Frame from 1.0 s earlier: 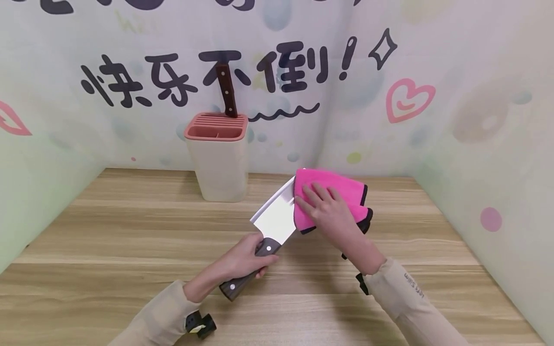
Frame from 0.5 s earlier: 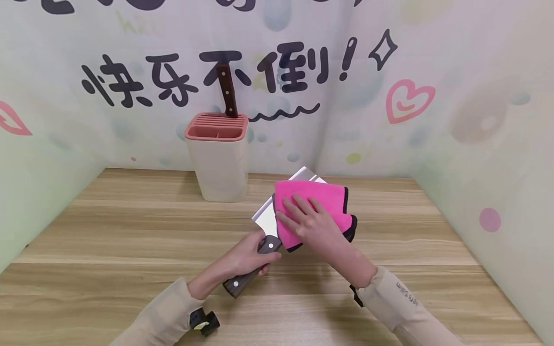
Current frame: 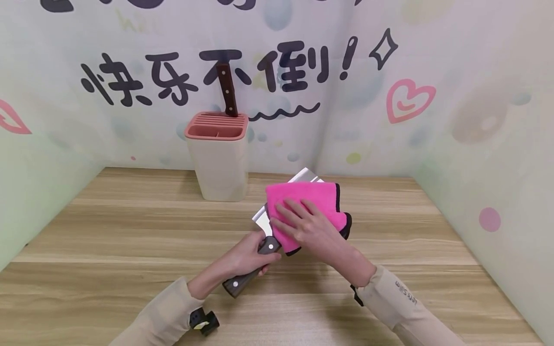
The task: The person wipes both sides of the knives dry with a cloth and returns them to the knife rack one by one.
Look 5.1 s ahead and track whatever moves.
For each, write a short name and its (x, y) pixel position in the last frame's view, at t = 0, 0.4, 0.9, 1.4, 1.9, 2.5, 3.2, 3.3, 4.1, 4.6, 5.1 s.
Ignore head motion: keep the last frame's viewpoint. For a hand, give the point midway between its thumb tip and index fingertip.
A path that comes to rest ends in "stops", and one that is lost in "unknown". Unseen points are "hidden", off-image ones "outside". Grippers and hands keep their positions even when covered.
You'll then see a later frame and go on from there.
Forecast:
steel cleaver with dark handle: (267, 230) (272, 230) (273, 231) (272, 232) (274, 232) (272, 230) (275, 250) (275, 250) (275, 235) (272, 235) (257, 228)
pink cloth with black trim: (307, 210) (311, 208) (325, 197) (335, 190) (333, 192) (314, 199) (297, 202) (297, 202) (318, 192) (329, 191) (339, 194)
left hand: (276, 254) (275, 255) (270, 260) (268, 263) (272, 261) (277, 258) (282, 258) (282, 259) (273, 265) (267, 267) (253, 259)
right hand: (284, 224) (288, 219) (301, 204) (311, 193) (307, 196) (286, 208) (275, 221) (275, 220) (297, 199) (312, 195) (321, 198)

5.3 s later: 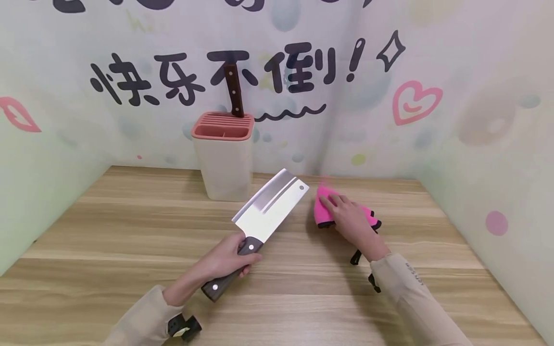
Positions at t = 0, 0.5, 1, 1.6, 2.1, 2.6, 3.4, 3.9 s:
steel cleaver with dark handle: (259, 224) (262, 216) (264, 212) (273, 202) (277, 215) (276, 206) (245, 168) hidden
pink cloth with black trim: (345, 207) (341, 219) stops
left hand: (256, 255) (259, 248) (263, 242) (276, 247) (273, 226) (285, 212) (252, 144) unknown
right hand: (326, 208) (319, 230) (304, 211) (269, 222) (278, 215) (281, 208) (269, 176) unknown

